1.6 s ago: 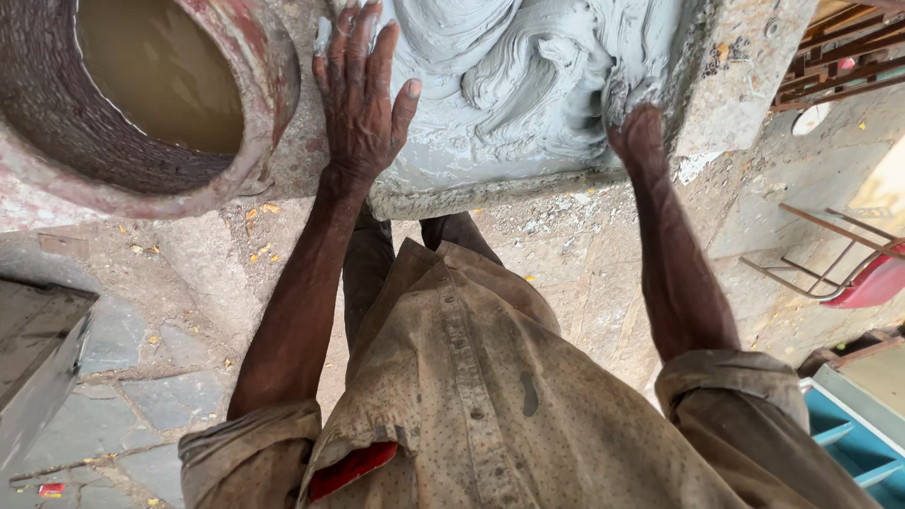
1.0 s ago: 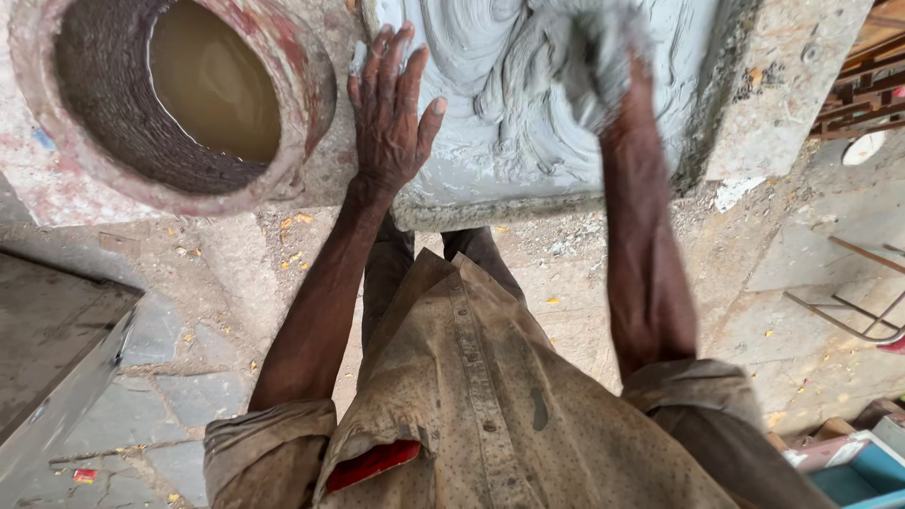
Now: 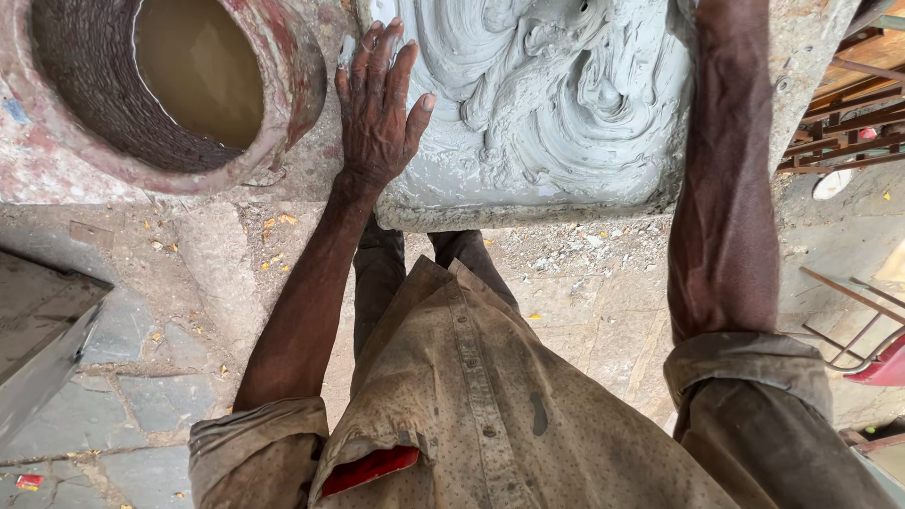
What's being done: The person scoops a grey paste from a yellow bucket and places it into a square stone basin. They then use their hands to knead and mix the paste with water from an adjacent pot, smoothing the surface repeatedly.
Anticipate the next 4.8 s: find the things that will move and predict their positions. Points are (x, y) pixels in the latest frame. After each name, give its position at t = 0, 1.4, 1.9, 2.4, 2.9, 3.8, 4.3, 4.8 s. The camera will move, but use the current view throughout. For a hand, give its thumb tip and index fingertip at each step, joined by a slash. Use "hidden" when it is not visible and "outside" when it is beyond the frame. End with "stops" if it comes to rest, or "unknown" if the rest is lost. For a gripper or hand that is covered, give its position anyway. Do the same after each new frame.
grey paste: hidden (536, 99) (552, 99) (558, 92) (550, 75) (524, 36) (541, 22) (543, 38)

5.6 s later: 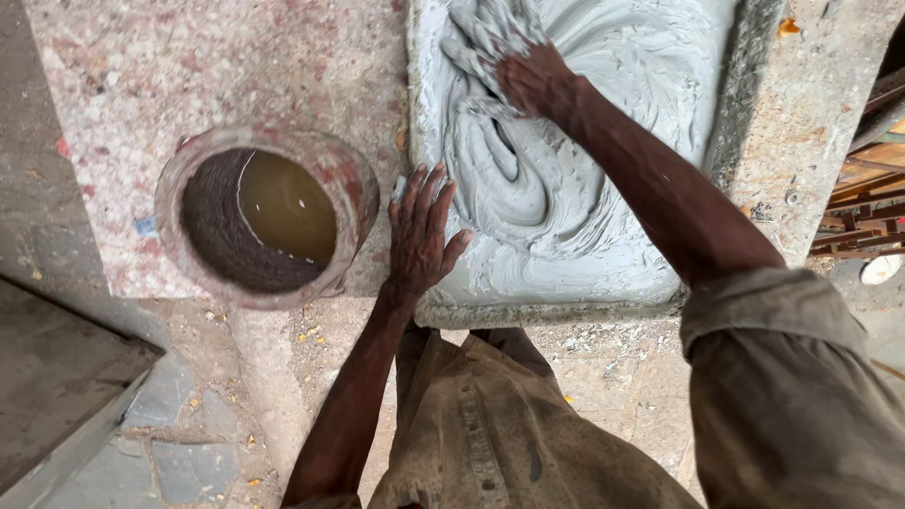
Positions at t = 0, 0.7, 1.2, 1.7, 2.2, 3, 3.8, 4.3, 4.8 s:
grey paste: (566, 148) (542, 164) (550, 167) (558, 132) (559, 140) (587, 156) (550, 158) (566, 144) (550, 156)
right hand: (480, 90)/(506, 57) (624, 151)/(653, 150) (607, 238)/(611, 255) (564, 115)/(553, 129) (595, 113)/(620, 82) (470, 200)/(471, 186) (566, 72)/(575, 49) (581, 227)/(576, 191) (629, 91)/(648, 65)

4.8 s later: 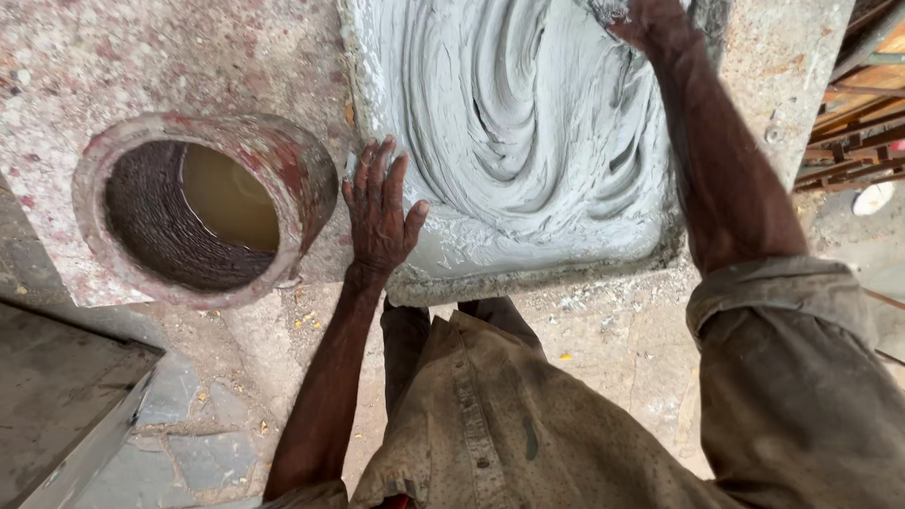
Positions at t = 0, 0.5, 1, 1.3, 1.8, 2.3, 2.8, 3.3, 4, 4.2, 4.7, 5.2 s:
grey paste: (523, 113) (528, 126) (542, 84) (539, 86) (534, 101) (543, 108) (547, 104) (530, 139) (538, 109) stops
left hand: (424, 202)/(402, 156) (428, 197)/(411, 151) (427, 202)/(406, 157) (428, 196)/(404, 151) (433, 186)/(409, 141) (449, 188)/(433, 142) (449, 187)/(436, 143) (441, 179)/(425, 139) (444, 196)/(428, 157) (445, 195)/(430, 155) (443, 199)/(425, 151) (338, 176)/(400, 107)
right hand: (599, 33)/(618, 1) (581, 206)/(598, 207) (519, 113)/(533, 108) (560, 23)/(572, 6) (569, 133)/(565, 115) (524, 155)/(511, 116) (536, 149)/(552, 136) (672, 60)/(642, 59) outside (643, 44)/(655, 20) (672, 60)/(619, 47) (574, 99)/(564, 90)

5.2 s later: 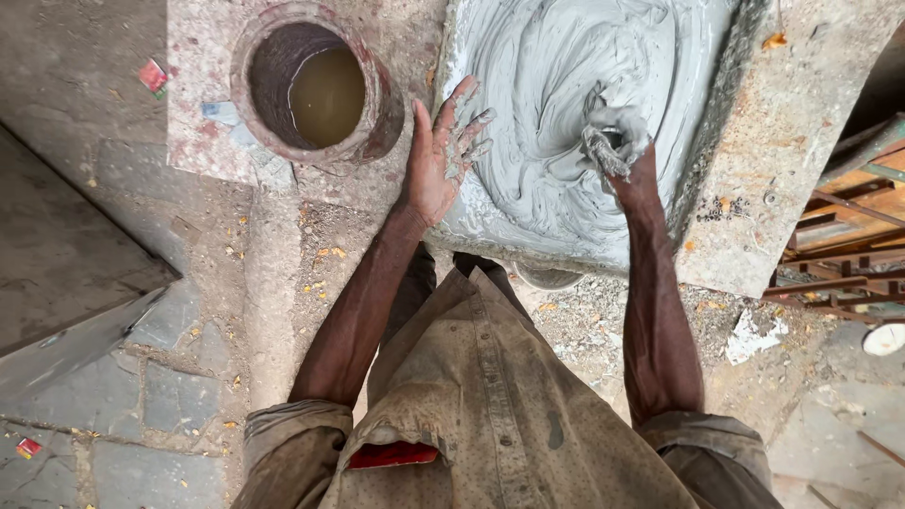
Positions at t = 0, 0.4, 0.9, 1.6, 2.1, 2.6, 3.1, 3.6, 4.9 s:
flat rectangular metal putty blade: (276, 171) (276, 171) (276, 171) (276, 171) (276, 171) (276, 171) (280, 130) (297, 128) hidden
left hand: (412, 106)/(471, 80) (436, 91)/(491, 64) (471, 81)/(505, 51) (483, 88)/(506, 59) (507, 97)/(519, 67) (370, 234)/(366, 218) (324, 148)/(305, 132) (321, 149)/(313, 139) unknown
right hand: (607, 128)/(601, 121) (596, 143)/(590, 137) (547, 159)/(543, 149) (521, 183)/(527, 165) (522, 176)/(528, 167) (607, 162)/(609, 146) (653, 152)/(639, 154) (631, 166)/(624, 161) (574, 207)/(583, 187)

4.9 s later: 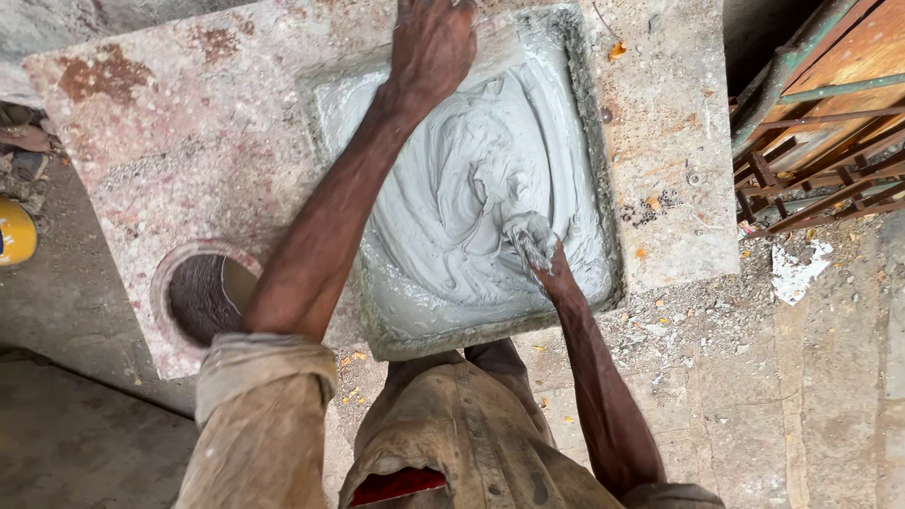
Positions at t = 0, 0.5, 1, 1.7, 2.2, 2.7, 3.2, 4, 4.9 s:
T-shaped scraper with blue blade: (211, 328) (211, 328) (211, 328) (211, 328) (211, 328) (211, 328) (191, 308) (97, 387) (277, 432)
right hand: (522, 248)/(523, 225) (548, 255)/(544, 239) (560, 230)/(543, 226) (584, 132)/(563, 134) (573, 140)/(547, 150) (549, 153)/(530, 164) (541, 163)/(524, 179) (542, 164)/(529, 177) (552, 176)/(502, 156)

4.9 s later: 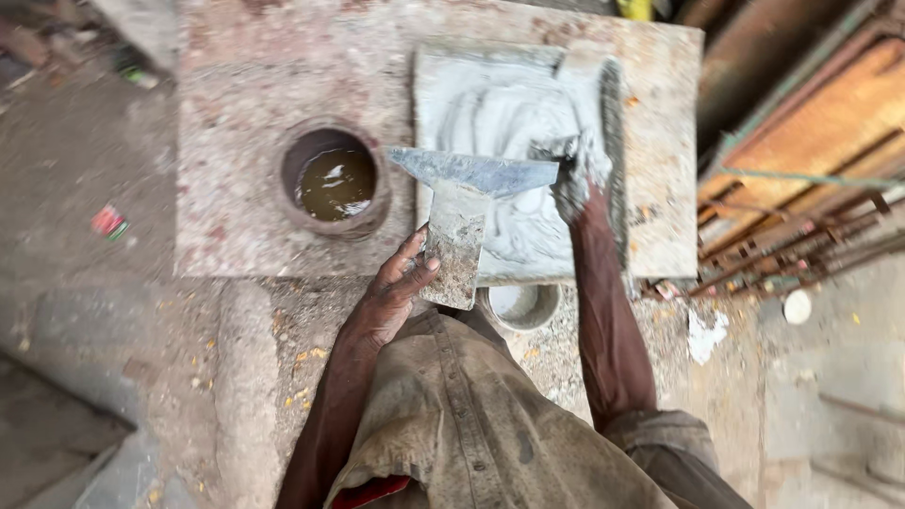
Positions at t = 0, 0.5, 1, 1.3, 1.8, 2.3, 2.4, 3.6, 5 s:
T-shaped scraper with blue blade: (462, 209) (539, 247) (554, 241) (559, 239) (566, 236) (624, 227) (629, 233) (627, 214) (548, 152)
left hand: (434, 263)/(428, 232) (486, 288)/(480, 270) (503, 273)/(492, 271) (535, 306)/(489, 250) (521, 295)/(497, 240) (543, 277)/(533, 233) (544, 277)/(535, 237) (547, 270)/(550, 230) (499, 192)/(500, 179)
right hand: (604, 148)/(563, 135) (623, 154)/(553, 130) (612, 178)/(546, 153) (603, 187)/(539, 165) (596, 198)/(533, 178) (611, 206)/(547, 188) (616, 208)/(551, 190) (640, 217)/(573, 197) (693, 154)/(616, 115)

